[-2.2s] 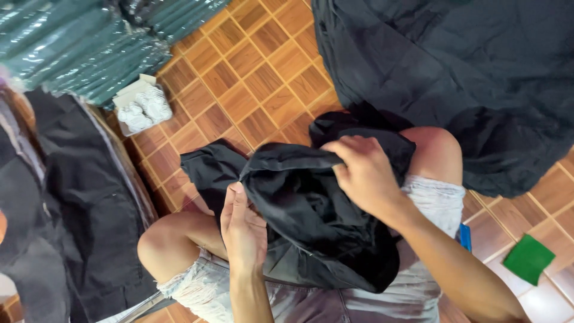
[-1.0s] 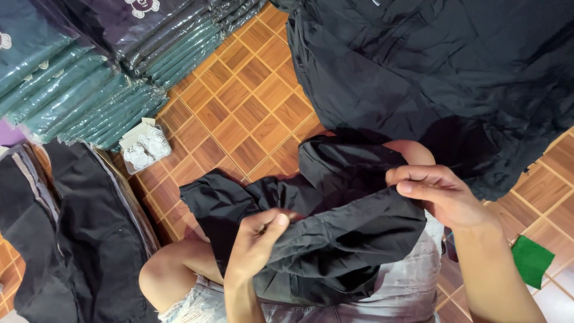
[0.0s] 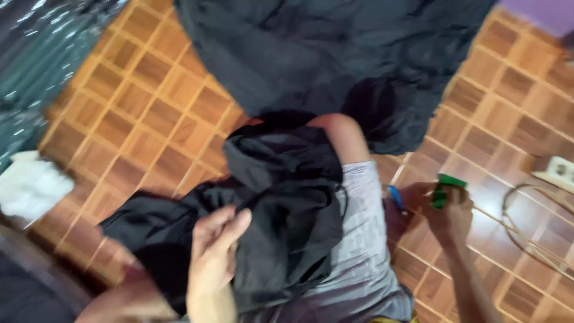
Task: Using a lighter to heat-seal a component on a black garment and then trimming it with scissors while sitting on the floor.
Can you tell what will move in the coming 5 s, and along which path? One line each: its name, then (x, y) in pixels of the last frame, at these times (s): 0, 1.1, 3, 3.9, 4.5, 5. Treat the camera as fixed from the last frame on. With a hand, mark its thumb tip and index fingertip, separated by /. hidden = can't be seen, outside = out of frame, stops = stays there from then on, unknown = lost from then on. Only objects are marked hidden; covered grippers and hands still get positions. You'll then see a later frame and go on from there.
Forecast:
black hooded garment: (260, 220) (239, 242) (236, 252) (238, 236) (219, 245) (220, 238)
green scouring pad: (448, 189) (269, 226) (325, 256) (308, 183) outside (242, 279)
left hand: (241, 221)/(238, 225) (215, 234)/(249, 213) (217, 244)/(229, 201) (233, 251)/(227, 277) (167, 265)/(202, 219) (142, 273)/(192, 213)
right hand: (426, 204)/(444, 186) (292, 247)/(260, 222) (346, 257)/(330, 252) (300, 177)/(300, 141) outside (255, 303)/(231, 306)

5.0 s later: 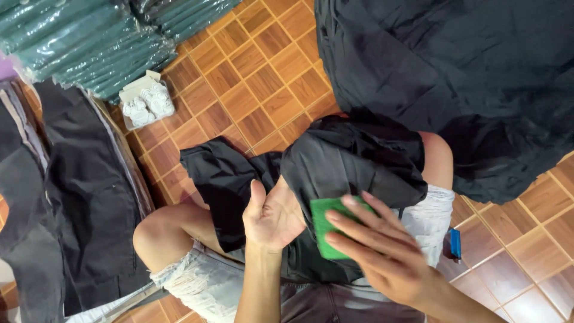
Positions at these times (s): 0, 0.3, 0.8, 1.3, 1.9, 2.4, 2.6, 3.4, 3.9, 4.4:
black hooded garment: (323, 188) (327, 193) (327, 198) (325, 195) (323, 189) (325, 194) (328, 197) (334, 201) (350, 191) (357, 197)
green scouring pad: (338, 228) (337, 298) (406, 212) (400, 223) (406, 218) (390, 289) (384, 315) (464, 218) (456, 216) (434, 231)
left hand: (254, 183)/(308, 158) (249, 178)/(304, 155) (308, 199)/(313, 157) (306, 194)/(303, 189) (326, 216)/(312, 216) (287, 161)/(317, 182) (337, 202)/(343, 192) (300, 210)/(289, 222) (395, 205)/(390, 201) (379, 192)/(369, 205)
right hand: (337, 255)/(322, 243) (351, 299)/(333, 292) (374, 202)/(386, 206) (384, 203)/(393, 197) (389, 192)/(394, 193) (375, 299)/(389, 297) (390, 311)/(374, 302) (428, 217)/(427, 210) (416, 220)/(424, 193) (409, 210)/(408, 207)

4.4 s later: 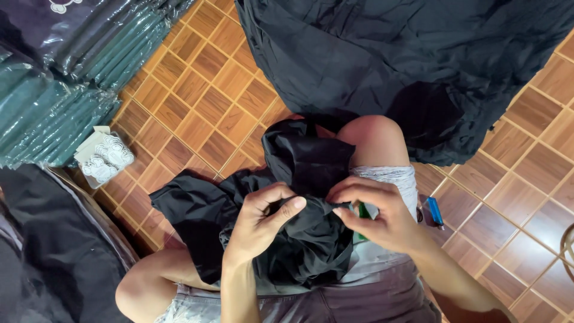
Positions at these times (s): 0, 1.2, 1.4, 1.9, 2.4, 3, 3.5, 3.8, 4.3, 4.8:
black hooded garment: (283, 211) (281, 214) (280, 214) (280, 213) (290, 210) (283, 211) (285, 204) (267, 194) (270, 216) (272, 225)
green scouring pad: (361, 220) (349, 191) (356, 189) (371, 192) (382, 180) (377, 167) (265, 288) (276, 208) (381, 216) (373, 182)
left hand: (301, 199)/(297, 214) (260, 175)/(268, 191) (253, 172)/(261, 187) (250, 175)/(259, 191) (279, 189)/(270, 173) (259, 189)/(261, 173) (256, 195)/(268, 184) (254, 191)/(269, 179) (255, 220)/(278, 196) (257, 269)/(250, 259)
right hand: (335, 207)/(333, 204) (330, 190)/(324, 183) (334, 187)/(327, 174) (342, 187)/(340, 168) (369, 153)/(368, 140) (381, 145)/(370, 132) (296, 293)/(273, 287) (317, 247)/(311, 245) (362, 207)/(351, 196) (353, 183)/(354, 170)

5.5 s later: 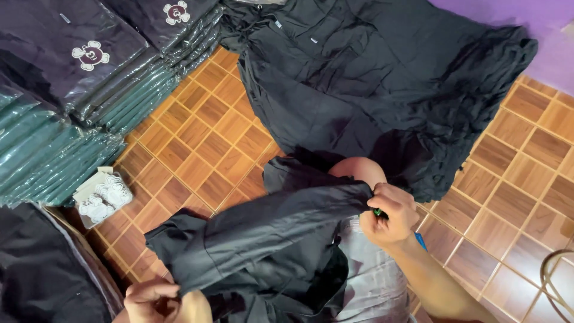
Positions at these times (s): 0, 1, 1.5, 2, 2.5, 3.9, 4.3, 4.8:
black hooded garment: (269, 238) (262, 245) (240, 244) (237, 250) (232, 243) (229, 249) (191, 252) (202, 242)
green scouring pad: (378, 213) (369, 213) (293, 274) (310, 248) (312, 222) (325, 213) (216, 248) (205, 278)
left hand: (189, 293)/(177, 295) (199, 252)/(192, 272) (235, 266)/(228, 285) (318, 299)/(309, 299) (232, 275)/(251, 272) (278, 280)/(288, 253) (249, 283)/(214, 268) (210, 276)/(231, 260)
right hand: (372, 199)/(373, 201) (350, 208)/(360, 190) (284, 228)/(286, 243) (326, 210)/(312, 182) (331, 168)/(334, 172) (337, 173)/(328, 171) (233, 209)/(252, 209) (192, 274)/(199, 259)

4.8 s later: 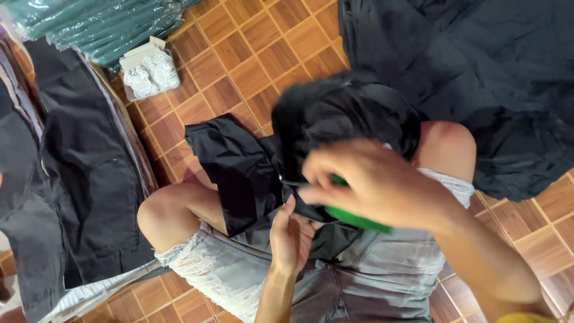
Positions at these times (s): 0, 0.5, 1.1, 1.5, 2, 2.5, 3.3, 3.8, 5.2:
black hooded garment: (305, 161) (315, 166) (322, 166) (331, 159) (327, 162) (351, 148) (353, 145) (348, 146) (354, 149)
green scouring pad: (354, 214) (371, 222) (382, 228) (428, 192) (471, 177) (496, 183) (479, 237) stops
left hand: (289, 198)/(314, 191) (276, 197)/(297, 178) (277, 196)/(291, 182) (269, 193)/(283, 187) (273, 181)/(277, 172) (397, 180)/(388, 149) (373, 170)/(376, 157) (352, 179)/(364, 149) (383, 156)/(390, 155)
right hand: (306, 195)/(316, 182) (347, 245)/(346, 248) (354, 218)/(365, 217) (394, 172)/(400, 157) (434, 149)/(446, 137) (458, 167)/(464, 154) (484, 262)/(489, 260) (470, 260)/(503, 262) (474, 274)/(478, 269)

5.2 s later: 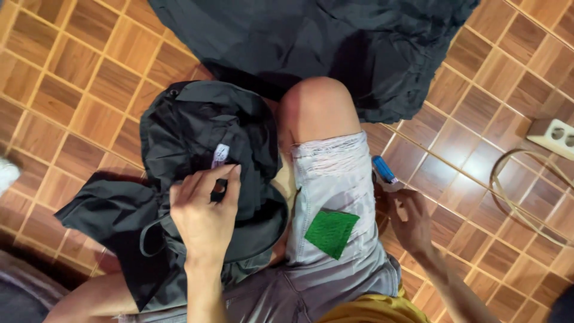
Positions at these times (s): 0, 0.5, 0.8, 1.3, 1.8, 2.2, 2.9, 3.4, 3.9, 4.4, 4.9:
black hooded garment: (193, 184) (191, 198) (187, 198) (190, 198) (187, 197) stops
black-handled scissors: hidden hidden (402, 150) (277, 206) (264, 198) (260, 196) (259, 195) (263, 193) (261, 191) stops
left hand: (232, 168)/(234, 166) (225, 173)/(222, 169) (222, 175)/(218, 171) (217, 174)/(215, 170) (221, 175)/(217, 170) stops
right hand: (393, 198)/(393, 193) (373, 188)/(379, 178) (402, 175)/(405, 159) (291, 213)/(280, 219) (275, 202)/(267, 216) (270, 200)/(265, 213) (271, 197)/(266, 213) (275, 194)/(267, 211) (273, 191)/(265, 208) (271, 187)/(264, 205) (270, 185)/(262, 204)

